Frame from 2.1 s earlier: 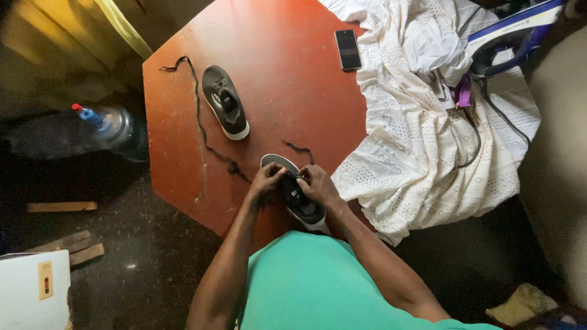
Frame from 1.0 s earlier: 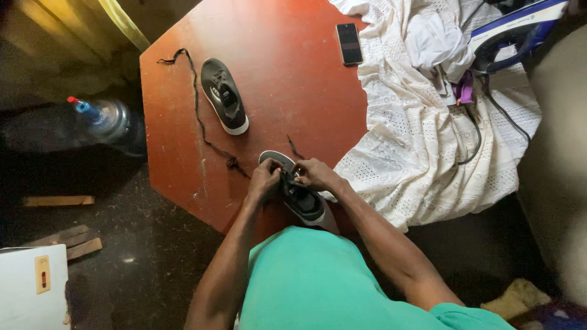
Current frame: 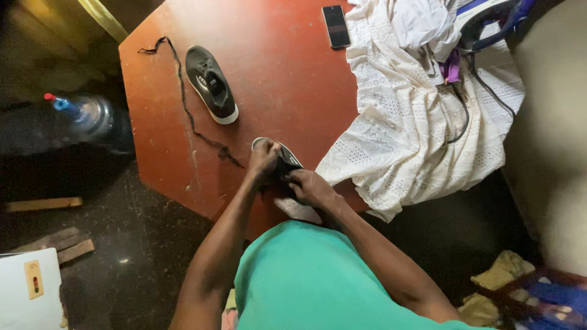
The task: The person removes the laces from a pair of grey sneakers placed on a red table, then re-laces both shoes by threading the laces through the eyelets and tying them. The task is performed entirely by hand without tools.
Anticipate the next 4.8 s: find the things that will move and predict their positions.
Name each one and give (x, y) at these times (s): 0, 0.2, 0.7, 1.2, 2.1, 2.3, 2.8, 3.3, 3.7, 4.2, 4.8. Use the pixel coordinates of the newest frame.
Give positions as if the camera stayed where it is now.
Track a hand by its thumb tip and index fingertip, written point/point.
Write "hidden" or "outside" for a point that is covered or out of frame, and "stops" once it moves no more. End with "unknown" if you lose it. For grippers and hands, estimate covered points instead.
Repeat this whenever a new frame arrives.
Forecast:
black shoelace: (282, 166) (279, 159) (268, 167) (290, 162) (297, 157) (292, 156) (275, 164) (288, 164) (284, 159) (283, 156) (292, 160)
left hand: (278, 143)/(276, 145) (274, 143)/(274, 145) (254, 165)/(248, 164) (284, 159)/(283, 151) (291, 153)/(291, 149) (286, 147)/(284, 144) (264, 164)/(255, 164) (287, 166)/(284, 157) (279, 151)/(272, 147) (278, 156)/(275, 146) (285, 150)/(285, 142)
right hand: (290, 184)/(287, 178) (290, 167)/(291, 157) (293, 164)/(297, 160) (297, 167)/(298, 163) (302, 162)/(306, 156) (303, 162)/(307, 157) (303, 163)/(308, 160) (294, 170)/(298, 160) (302, 163)/(302, 159) (299, 164)/(301, 158) (306, 169)/(309, 164)

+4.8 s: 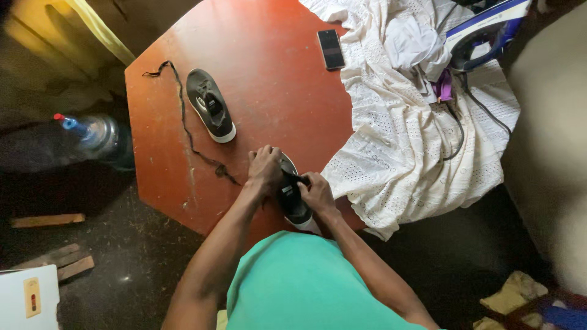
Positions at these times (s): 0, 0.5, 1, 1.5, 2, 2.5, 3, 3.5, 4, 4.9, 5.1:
black shoelace: (286, 174) (263, 183) (266, 175) (267, 175) (258, 172) (257, 175) (265, 172) (261, 166) (263, 174) (263, 186) (257, 187)
left hand: (278, 165)/(279, 157) (247, 171)/(244, 164) (269, 182)/(265, 174) (269, 173)/(268, 175) (249, 165)/(252, 170) (245, 176)/(240, 179) (272, 173)/(265, 167) (258, 166)/(256, 164) (272, 175)/(268, 169) (268, 192)/(262, 182) (279, 178)/(277, 171)
right hand: (299, 183)/(302, 178) (305, 180)/(310, 177) (290, 172)/(291, 167) (278, 174)/(278, 169) (301, 152)/(298, 154) (312, 144)/(303, 147) (298, 167)/(296, 153) (273, 177)/(280, 168) (275, 178)/(281, 176) (288, 174)/(292, 173) (287, 177)/(291, 175)

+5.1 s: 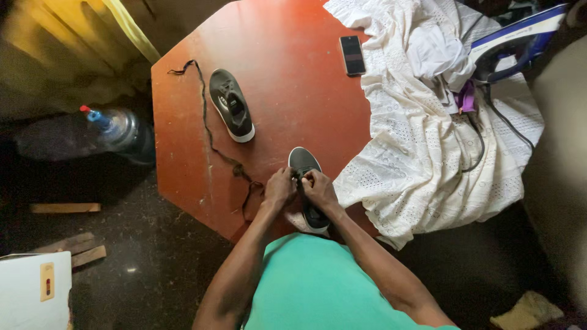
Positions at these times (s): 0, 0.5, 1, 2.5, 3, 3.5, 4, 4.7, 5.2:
grey sneaker with white sole: (308, 189) (314, 186) (316, 183) (332, 142) stops
grey sneaker with white sole: (232, 105) (232, 105) (232, 105) (232, 105) (232, 105) (221, 103) (248, 135) (243, 133) (243, 133)
black shoelace: (275, 187) (280, 174) (275, 175) (311, 141) stops
black shoelace: (206, 128) (206, 128) (206, 128) (206, 128) (206, 128) (196, 125) (218, 130) (238, 172) (268, 188)
left hand: (295, 179)/(292, 172) (281, 176)/(280, 179) (269, 170)/(272, 168) (301, 107)/(296, 106) (263, 163)/(264, 163) (218, 153)/(216, 144) (237, 171)/(238, 167) (230, 194)/(233, 188) (249, 198)/(254, 184)
right hand: (303, 179)/(307, 177) (311, 175)/(314, 174) (314, 172)/(317, 171) (315, 187)/(318, 172) (275, 157)/(273, 145) (229, 138)/(228, 117) (256, 162)/(260, 156) (240, 188)/(242, 184) (282, 202)/(285, 191)

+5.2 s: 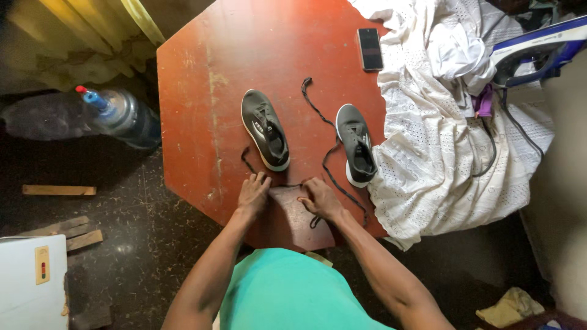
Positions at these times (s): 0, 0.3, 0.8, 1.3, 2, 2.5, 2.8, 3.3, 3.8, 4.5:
black shoelace: (286, 185) (293, 192) (302, 193) (311, 193) (316, 174) (307, 169) (302, 169) (292, 163) (296, 158) (308, 166)
left hand: (263, 192)/(269, 178) (295, 195)/(292, 188) (288, 185)/(285, 182) (276, 178)/(273, 177) (251, 167)/(248, 170) (215, 158)/(213, 167) (195, 155)/(197, 165) (274, 146)/(274, 148) (260, 129)/(243, 119) (260, 137)/(253, 119)
right hand: (299, 200)/(303, 189) (296, 196)/(296, 193) (298, 180)/(295, 180) (297, 172)/(304, 174) (311, 162)/(319, 170) (320, 168)/(329, 175) (324, 167)/(334, 176) (271, 145)/(268, 134) (271, 118)/(277, 122) (278, 117)/(274, 119)

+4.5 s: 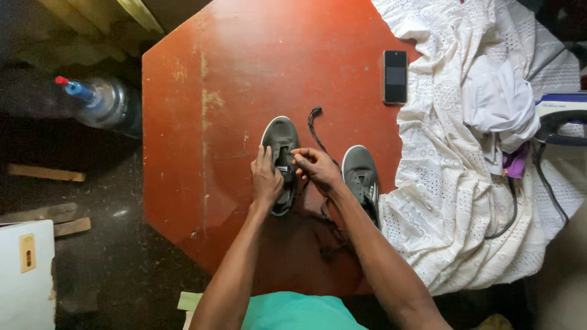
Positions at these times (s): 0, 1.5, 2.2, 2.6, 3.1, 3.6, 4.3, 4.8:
grey sneaker with white sole: (280, 165) (294, 187) stops
black shoelace: (326, 211) (320, 212) (316, 217) stops
left hand: (274, 168)/(268, 147) (292, 175)/(286, 173) (288, 180)/(282, 172) (289, 183)/(282, 175) (286, 184)/(283, 173) (285, 184)/(282, 173) (286, 185)/(283, 174) (283, 171)/(281, 168)
right hand: (297, 156)/(292, 154) (298, 172)/(300, 170) (300, 167)/(303, 167) (296, 178)/(299, 176) (295, 174)/(297, 172) (295, 172)/(297, 170) (293, 176)/(296, 174) (293, 173)/(294, 170)

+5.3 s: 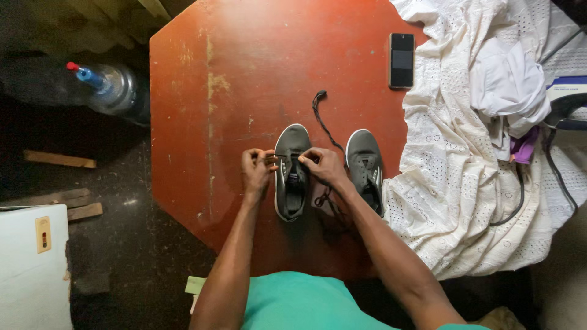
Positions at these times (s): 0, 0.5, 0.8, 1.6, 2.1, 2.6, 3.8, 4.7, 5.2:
black shoelace: (322, 196) (298, 161) (293, 160) (287, 153) (286, 159) (267, 157) (269, 154) (270, 163) (259, 156)
left hand: (262, 151)/(262, 150) (212, 162)/(212, 164) (258, 164)/(256, 148) (239, 173)/(228, 159) (265, 160)/(258, 154) (250, 158)/(249, 145) (288, 145)/(288, 138) (255, 164)/(249, 166) (282, 159)/(284, 156)
right hand: (301, 159)/(302, 157) (302, 160)/(308, 163) (295, 158)/(299, 158) (304, 152)/(311, 155) (294, 159)/(301, 160) (293, 155)/(299, 156) (309, 153)/(311, 152) (304, 161)/(312, 163) (285, 168)/(286, 165)

